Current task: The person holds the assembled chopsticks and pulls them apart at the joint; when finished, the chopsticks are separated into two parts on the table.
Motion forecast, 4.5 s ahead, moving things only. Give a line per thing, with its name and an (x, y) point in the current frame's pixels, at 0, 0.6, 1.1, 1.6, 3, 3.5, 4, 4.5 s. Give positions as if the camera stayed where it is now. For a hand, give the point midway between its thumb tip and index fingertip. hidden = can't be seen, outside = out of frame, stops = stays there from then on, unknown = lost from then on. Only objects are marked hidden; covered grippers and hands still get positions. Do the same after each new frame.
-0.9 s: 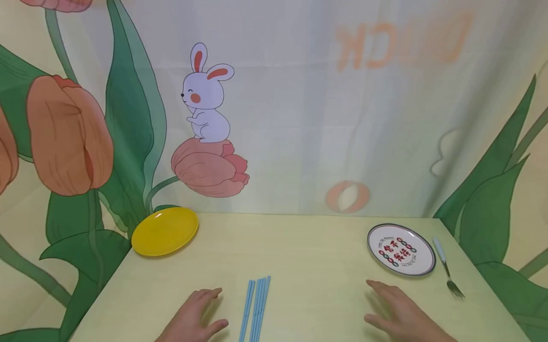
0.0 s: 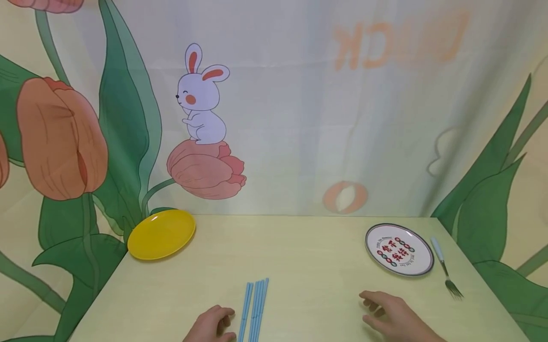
light blue chopstick upper half: (247, 299) (243, 298) (241, 296) (242, 295) (274, 289) (290, 290) (299, 285) (305, 282)
light blue chopstick lower half: (241, 331) (239, 328) (234, 326) (228, 321) (248, 302) (263, 293) (271, 285) (280, 281)
left hand: (240, 313) (243, 315) (239, 315) (231, 315) (250, 293) (262, 284) (271, 276) (279, 272)
right hand: (353, 297) (352, 296) (348, 299) (339, 296) (308, 282) (300, 279) (297, 276) (295, 275)

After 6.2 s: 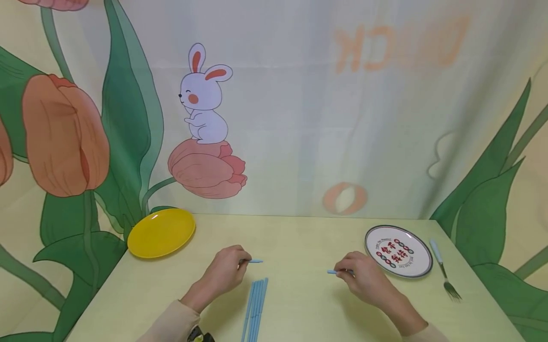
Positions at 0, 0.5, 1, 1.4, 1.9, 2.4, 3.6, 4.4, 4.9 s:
light blue chopstick upper half: (342, 272) (343, 276) (340, 286) (340, 294) (340, 301) (338, 310) (334, 328) stops
light blue chopstick lower half: (251, 261) (257, 261) (267, 260) (274, 262) (283, 262) (291, 265) (297, 278) stops
left hand: (252, 255) (256, 255) (267, 254) (273, 255) (281, 256) (287, 258) (292, 268) stops
right hand: (330, 266) (331, 270) (328, 278) (327, 285) (328, 292) (328, 301) (325, 315) stops

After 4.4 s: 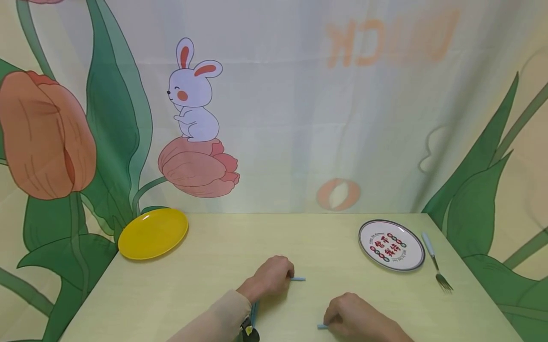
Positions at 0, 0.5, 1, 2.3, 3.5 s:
left hand: (289, 270) (289, 269) (289, 269) (270, 267) (244, 298)

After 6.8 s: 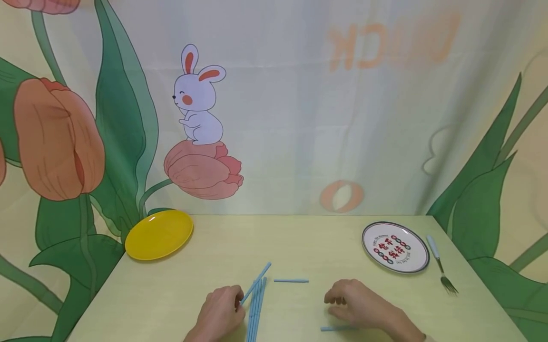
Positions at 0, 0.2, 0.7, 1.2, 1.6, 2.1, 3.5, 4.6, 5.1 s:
light blue chopstick upper half: (260, 276) (265, 276) (271, 276) (278, 270) (284, 271) (292, 271) (306, 275) hidden (337, 263)
light blue chopstick lower half: (244, 299) (246, 297) (251, 293) (256, 283) (260, 280) (268, 276) (284, 276) hidden (249, 267)
left hand: (245, 293) (246, 292) (250, 286) (253, 277) (257, 273) (264, 268) (281, 268) unknown
right hand: (323, 296) (322, 292) (318, 284) (312, 275) (307, 270) (304, 267) (298, 270) unknown

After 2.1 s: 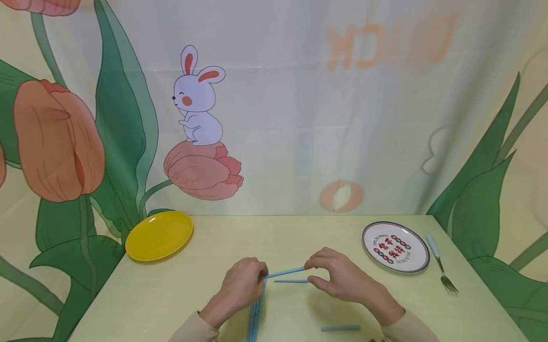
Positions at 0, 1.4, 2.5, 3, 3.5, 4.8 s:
light blue chopstick upper half: (292, 271) (307, 275) hidden (337, 263) (334, 268) (335, 282)
light blue chopstick lower half: (268, 276) (284, 277) hidden (250, 268) (258, 266) (271, 265)
left hand: (264, 268) (281, 268) unknown

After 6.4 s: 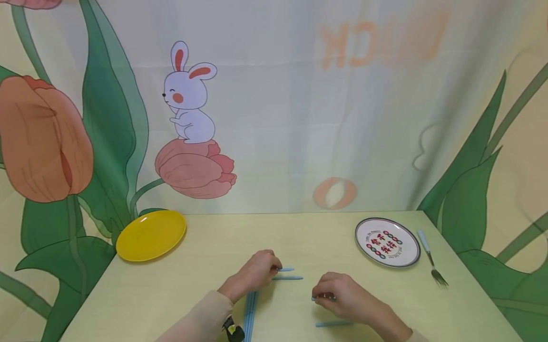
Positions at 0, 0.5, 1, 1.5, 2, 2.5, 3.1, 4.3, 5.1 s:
light blue chopstick upper half: (325, 298) (326, 302) (325, 304) (325, 308) (323, 315) (322, 318) stops
left hand: (279, 262) (282, 265) (284, 266) (283, 267) (284, 267) (280, 264) (273, 268) (250, 309) (243, 321)
right hand: (311, 291) (312, 294) (312, 297) (313, 300) (312, 305) (312, 308) (313, 310) stops

